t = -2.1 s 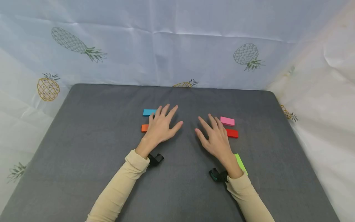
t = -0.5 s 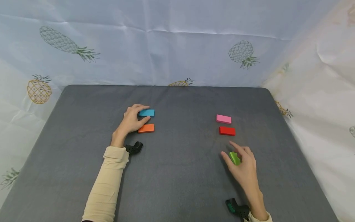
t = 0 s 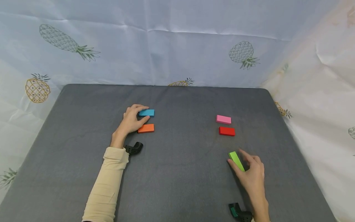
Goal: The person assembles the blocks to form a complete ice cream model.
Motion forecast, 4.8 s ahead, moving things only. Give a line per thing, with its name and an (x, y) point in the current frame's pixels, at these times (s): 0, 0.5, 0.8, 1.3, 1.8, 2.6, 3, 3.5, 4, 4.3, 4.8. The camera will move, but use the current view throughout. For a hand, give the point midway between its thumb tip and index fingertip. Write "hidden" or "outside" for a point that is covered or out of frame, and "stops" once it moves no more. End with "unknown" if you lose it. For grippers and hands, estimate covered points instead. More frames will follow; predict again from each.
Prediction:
blue block: (147, 113) (147, 113) (147, 113) (147, 113) (147, 113) (157, 114) (165, 118) (175, 125) (186, 135) (189, 138) (189, 140)
lime green block: (237, 162) (237, 162) (237, 162) (234, 161) (225, 157) (211, 156) (202, 157) (196, 159) (192, 161) stops
left hand: (147, 112) (146, 112) (146, 112) (145, 113) (145, 113) (156, 115) (165, 119) (176, 127) (187, 138) (189, 141) (190, 143)
right hand: (237, 158) (236, 160) (235, 161) (234, 161) (225, 157) (210, 156) (200, 158) (194, 159) (189, 160) stops

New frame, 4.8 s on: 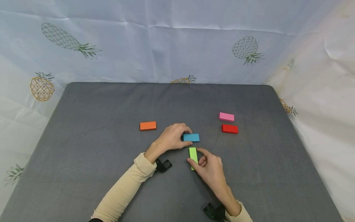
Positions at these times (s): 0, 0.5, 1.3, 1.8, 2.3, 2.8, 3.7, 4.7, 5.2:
left hand: (193, 141) (188, 139) (189, 143) (189, 144) (189, 144) (189, 145) (189, 145) (158, 122) (145, 122)
right hand: (192, 157) (191, 156) (191, 156) (191, 156) (192, 155) (198, 145) stops

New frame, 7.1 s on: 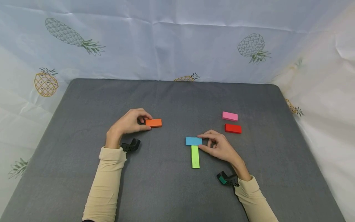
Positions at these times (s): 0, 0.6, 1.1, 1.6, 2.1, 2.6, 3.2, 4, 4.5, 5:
orange block: (154, 123) (163, 125) (169, 128) (174, 130) (178, 131) (181, 133) (183, 133) (184, 133) (184, 133) (187, 133)
left hand: (150, 125) (160, 128) (167, 130) (172, 132) (176, 134) (178, 136) (181, 136) (177, 134) (177, 135) (180, 135)

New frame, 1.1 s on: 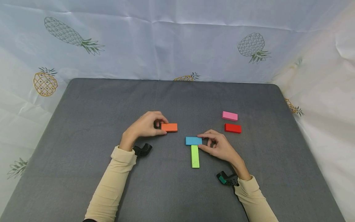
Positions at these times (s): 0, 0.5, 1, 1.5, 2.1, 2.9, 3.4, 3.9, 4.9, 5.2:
orange block: (169, 128) (174, 129) (178, 131) (181, 133) (183, 133) (184, 133) (184, 133) (187, 133) (191, 133) (192, 133)
left hand: (166, 130) (172, 132) (176, 134) (178, 135) (181, 136) (176, 133) (177, 134) (180, 134) (186, 134) (187, 134)

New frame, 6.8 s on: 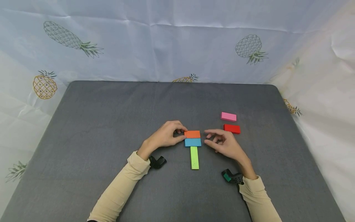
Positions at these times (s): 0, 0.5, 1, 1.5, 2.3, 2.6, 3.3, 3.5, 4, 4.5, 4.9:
red block: (232, 129) (232, 129) (232, 129) (232, 129) (232, 129) (232, 129) (224, 123) (218, 121) (210, 120) (209, 122) (206, 124)
right hand: (207, 139) (230, 129) (233, 129) (236, 130) (235, 131) (235, 130) (227, 125) (220, 122) (212, 121) (210, 125) (208, 127)

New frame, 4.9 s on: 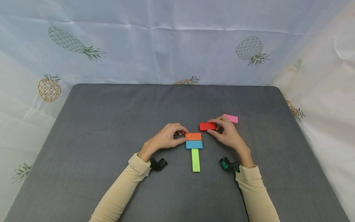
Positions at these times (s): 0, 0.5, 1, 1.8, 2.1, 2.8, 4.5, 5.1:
red block: (207, 126) (206, 128) (204, 128) (201, 129) (200, 129) (199, 129) (195, 129) (194, 129)
right hand: (209, 129) (207, 129) (205, 130) (203, 131) (202, 131) (201, 130) stops

